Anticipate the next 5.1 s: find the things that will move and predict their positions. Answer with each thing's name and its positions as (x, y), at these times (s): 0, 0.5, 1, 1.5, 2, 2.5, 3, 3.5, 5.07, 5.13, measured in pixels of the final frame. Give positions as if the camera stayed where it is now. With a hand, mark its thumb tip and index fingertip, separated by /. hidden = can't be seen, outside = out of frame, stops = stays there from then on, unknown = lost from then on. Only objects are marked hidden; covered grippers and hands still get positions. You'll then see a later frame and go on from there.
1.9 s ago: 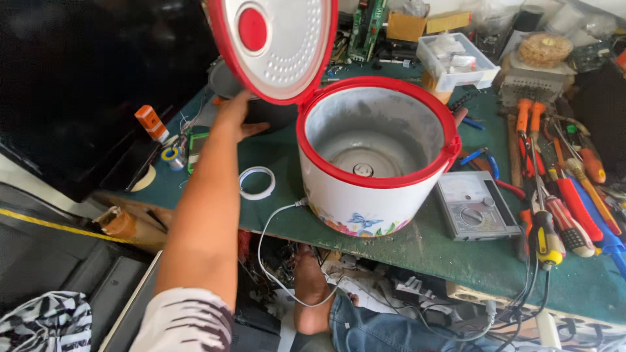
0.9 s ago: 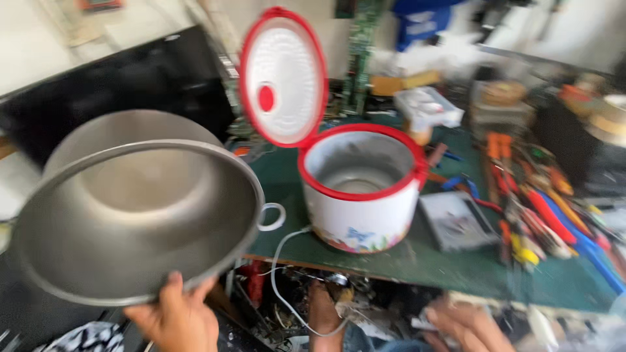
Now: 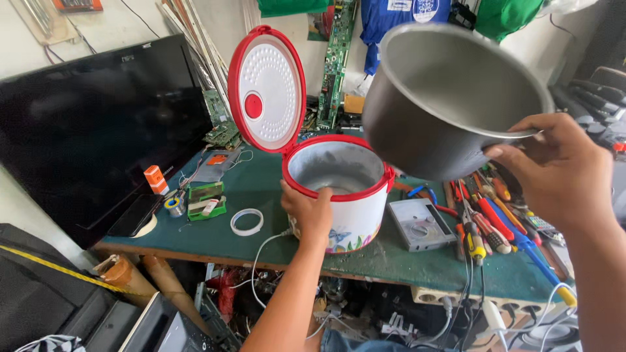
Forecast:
gray metal inner pot: (453, 101) (386, 118) (454, 143) (430, 160) (433, 168) (430, 162) (417, 167) stops
red and white rice cooker: (337, 196) (312, 197) (313, 187) (314, 186) (329, 178) (329, 176) (319, 177) (312, 174) (314, 170) (318, 170)
left hand: (325, 194)/(281, 186) (272, 163)/(281, 144) (266, 176)/(264, 168) (300, 195)/(264, 183) (312, 115)/(312, 111) (334, 167)/(334, 163) (306, 193)/(306, 190) (308, 198)/(308, 190) (315, 213)/(307, 193) (318, 210)/(311, 192)
right hand: (487, 157)/(516, 136) (437, 142)/(454, 126) (479, 168)/(502, 161) (434, 176)/(452, 169) (444, 184)/(455, 176) (455, 181)/(460, 172) (447, 177)/(450, 169) (460, 150)/(460, 135) (491, 214)/(479, 237) (520, 267)/(504, 291)

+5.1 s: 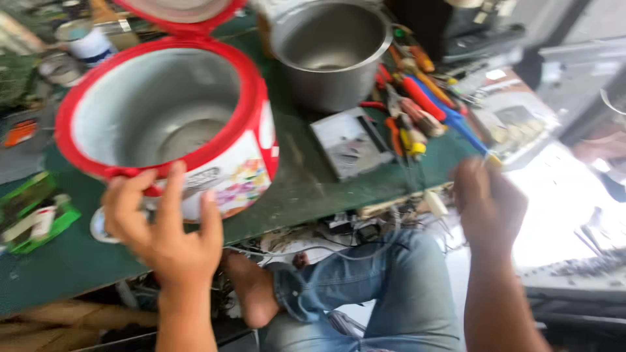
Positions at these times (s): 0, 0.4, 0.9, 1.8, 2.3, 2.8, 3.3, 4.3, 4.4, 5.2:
red and white rice cooker: (171, 129) (211, 137) (207, 138) (183, 145) stops
gray power cord: (289, 253) (284, 259) (232, 317) (229, 268) stops
left hand: (205, 198)/(180, 171) (226, 198)/(195, 178) (246, 172)/(225, 149) (212, 170)/(209, 157) (207, 180)/(204, 160) (200, 171)/(200, 178) (207, 165)/(199, 158) (200, 151)/(194, 158) (199, 150)/(191, 164) (199, 154)/(179, 171)
right hand: (473, 162)/(457, 192) (395, 235)/(400, 250) (305, 263)/(266, 250) (287, 212)/(286, 204) (283, 210)/(283, 202) (285, 212)/(279, 194) (276, 213)/(266, 185) stops

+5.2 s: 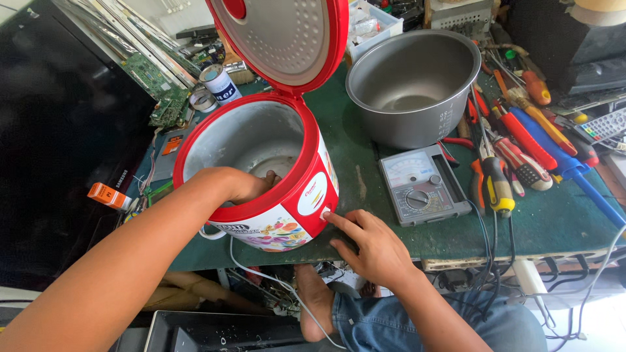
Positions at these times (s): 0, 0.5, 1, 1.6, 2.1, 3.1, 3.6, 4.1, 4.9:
gray metal inner pot: (413, 87) (413, 87) (413, 87) (413, 87) (413, 87) (413, 87) (415, 85) (473, 79) (229, 142)
left hand: (276, 179)/(262, 188) (277, 171)/(267, 180) (277, 176)/(265, 181) (277, 172)/(265, 181) (280, 175)/(267, 181) (277, 149)/(275, 116) (312, 308)/(319, 282) (113, 297)/(121, 244) (166, 142)/(169, 136)
right hand: (335, 246)/(328, 218) (335, 249)/(330, 214) (338, 248)/(329, 213) (337, 247)/(329, 217) (336, 249)/(328, 215) (368, 221)/(376, 192) (431, 120)/(457, 85) (228, 342)/(235, 335) (257, 173)/(269, 143)

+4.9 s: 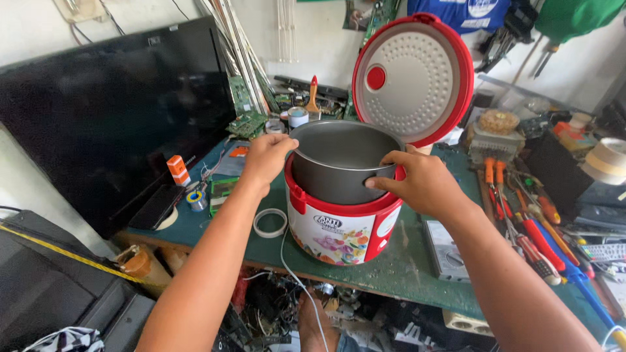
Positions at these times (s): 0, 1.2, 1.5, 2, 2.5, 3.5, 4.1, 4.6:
left hand: (303, 144)/(298, 141) (352, 220)/(338, 214) (355, 223)/(340, 214) (362, 221)/(345, 213) (357, 181)/(349, 186) (325, 143)/(325, 139) (355, 216)/(339, 213) (352, 217)/(339, 212)
right hand: (371, 187)/(383, 171) (392, 282)/(391, 263) (387, 276)/(391, 246) (382, 273)/(384, 249) (415, 222)/(415, 215) (382, 204)/(383, 188) (391, 273)/(393, 257) (383, 273)/(387, 249)

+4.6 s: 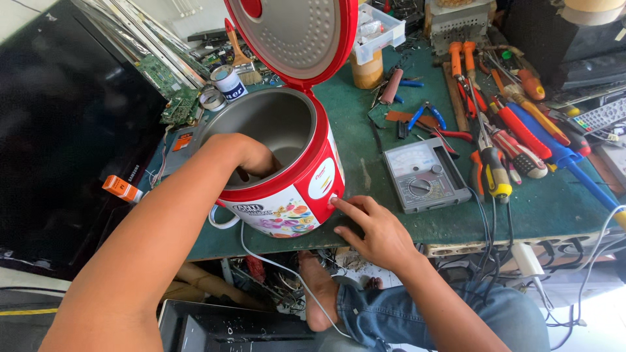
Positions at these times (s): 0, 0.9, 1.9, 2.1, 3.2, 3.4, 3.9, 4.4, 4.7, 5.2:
left hand: (280, 188)/(274, 183) (252, 127)/(256, 127) (291, 181)/(284, 180) (290, 172)/(282, 173) (295, 183)/(285, 175) (276, 153)/(279, 155) (274, 174)/(278, 170) (290, 179)/(281, 177) (291, 182)/(283, 179) (281, 147)/(284, 148)
right hand: (337, 232)/(335, 206) (354, 209)/(356, 190) (350, 227)/(341, 203) (346, 233)/(337, 201) (351, 228)/(346, 195) (353, 226)/(355, 190) (347, 232)/(341, 203) (346, 235)/(338, 207) (344, 235)/(334, 206) (357, 222)/(362, 187)

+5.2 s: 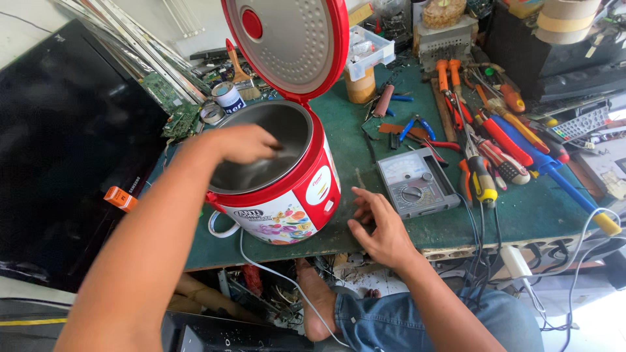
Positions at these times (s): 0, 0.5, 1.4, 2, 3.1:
left hand: (279, 156)/(282, 158) (210, 161)/(205, 151) (270, 206)/(263, 202) (277, 194)/(263, 182) (289, 162)/(273, 165)
right hand: (352, 228)/(356, 193) (285, 172)/(290, 157) (354, 220)/(350, 213) (339, 232)/(329, 209) (346, 227)/(344, 210)

